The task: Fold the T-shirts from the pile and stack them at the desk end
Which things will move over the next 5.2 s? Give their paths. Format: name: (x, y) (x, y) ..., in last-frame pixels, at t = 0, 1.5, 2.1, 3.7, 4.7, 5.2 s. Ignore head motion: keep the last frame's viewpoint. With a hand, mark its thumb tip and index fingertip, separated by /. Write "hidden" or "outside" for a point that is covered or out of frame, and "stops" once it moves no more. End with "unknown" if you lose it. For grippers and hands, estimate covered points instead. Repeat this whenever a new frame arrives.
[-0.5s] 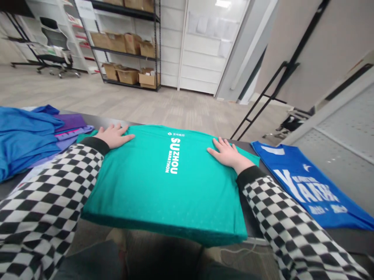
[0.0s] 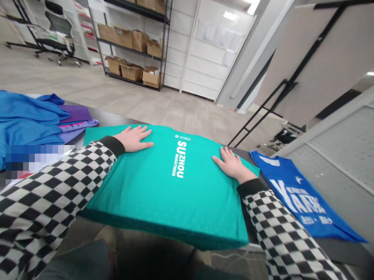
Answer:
teal Suzhou Marathon T-shirt: (171, 180) (171, 184) (169, 183) (168, 182) (157, 181) (158, 181)
left hand: (154, 144)/(152, 131) (163, 152)/(161, 136) (162, 152)/(160, 137) (154, 144)/(149, 131) (148, 140)/(146, 132) unknown
right hand: (214, 157)/(221, 148) (205, 160)/(210, 148) (206, 160)/(211, 148) (216, 158)/(222, 148) (257, 170)/(257, 171) unknown

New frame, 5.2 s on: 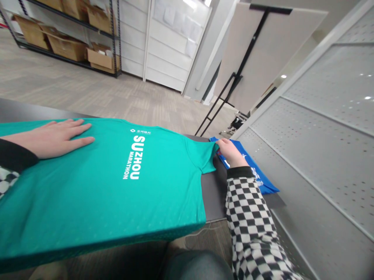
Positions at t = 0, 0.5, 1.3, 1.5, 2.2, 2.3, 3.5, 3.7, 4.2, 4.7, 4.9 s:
teal Suzhou Marathon T-shirt: (114, 184) (115, 184) (117, 190) (113, 193) (117, 192) (120, 190) (109, 183) (111, 182) (107, 182) (109, 180) (111, 180)

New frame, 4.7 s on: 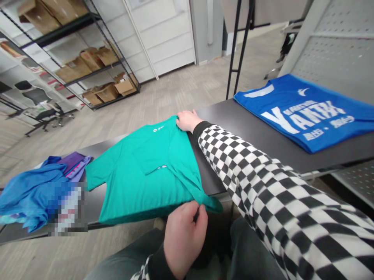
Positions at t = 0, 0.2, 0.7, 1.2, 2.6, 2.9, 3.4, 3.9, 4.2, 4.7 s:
left hand: (199, 206)/(198, 224) (193, 213)/(195, 230) (197, 207)/(198, 212) (194, 208)/(195, 210) (180, 210)/(177, 227) (169, 213)/(174, 221) (194, 223)/(198, 227) (194, 220)/(198, 218) (195, 211)/(195, 212) (188, 209)/(190, 215)

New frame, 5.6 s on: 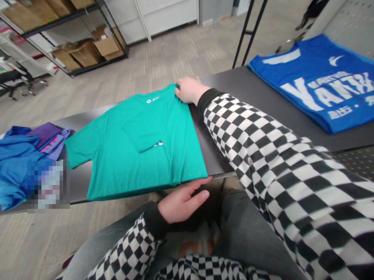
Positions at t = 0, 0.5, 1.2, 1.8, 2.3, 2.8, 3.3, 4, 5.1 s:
left hand: (207, 193)/(213, 179) (180, 169)/(178, 157) (128, 121)/(126, 124) (123, 118)/(123, 121) (137, 121)/(140, 111) (151, 129)/(147, 114) (150, 127)/(146, 114) (147, 122)/(142, 110) (100, 127)/(98, 126)
right hand: (173, 89)/(177, 88) (174, 84)/(178, 86) (177, 84)/(181, 88) (178, 87)/(181, 88) (182, 78)/(182, 78) (161, 103)/(167, 89) (154, 108)/(159, 94) (158, 104)/(164, 90) (156, 112)/(162, 96)

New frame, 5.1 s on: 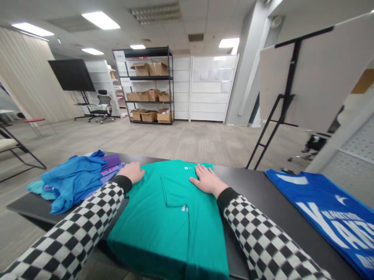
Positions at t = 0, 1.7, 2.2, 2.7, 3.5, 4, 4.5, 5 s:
teal Suzhou Marathon T-shirt: (171, 212) (171, 212) (171, 212) (171, 214) (186, 220) (184, 215) (190, 216) (189, 216)
right hand: (189, 178)/(195, 167) (189, 177)/(195, 167) (190, 178)/(195, 167) (194, 171)/(197, 162) (210, 161)/(207, 158) (203, 170)/(208, 177) (211, 188)/(217, 188) (215, 188)/(220, 190)

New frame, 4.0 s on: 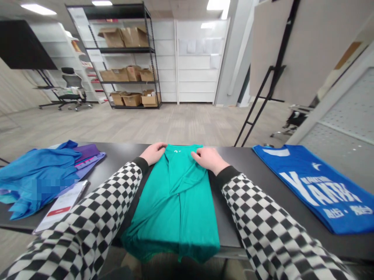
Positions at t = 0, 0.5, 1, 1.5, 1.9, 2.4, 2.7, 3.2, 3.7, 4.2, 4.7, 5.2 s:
teal Suzhou Marathon T-shirt: (176, 196) (183, 196) (182, 196) (180, 194) (180, 193) (178, 192) (180, 192) (184, 191) stops
left hand: (166, 148)/(168, 146) (164, 147)/(164, 148) (166, 148)/(165, 149) (163, 148)/(163, 149) (161, 146)/(160, 147) (151, 155)/(154, 152) (119, 239)/(122, 233) (131, 245)/(131, 237) outside (160, 252)/(155, 264) (155, 222)/(150, 229) (171, 227)/(164, 238)
right hand: (193, 152)/(198, 158) (201, 168)/(207, 168) (206, 167)/(211, 169) (205, 167)/(210, 169) (204, 166)/(209, 168) (183, 165)/(180, 160) (178, 172)/(172, 167) (180, 171)/(174, 165) (180, 172)/(174, 165) (178, 170)/(174, 167) (178, 167)/(174, 164) (186, 170)/(179, 163)

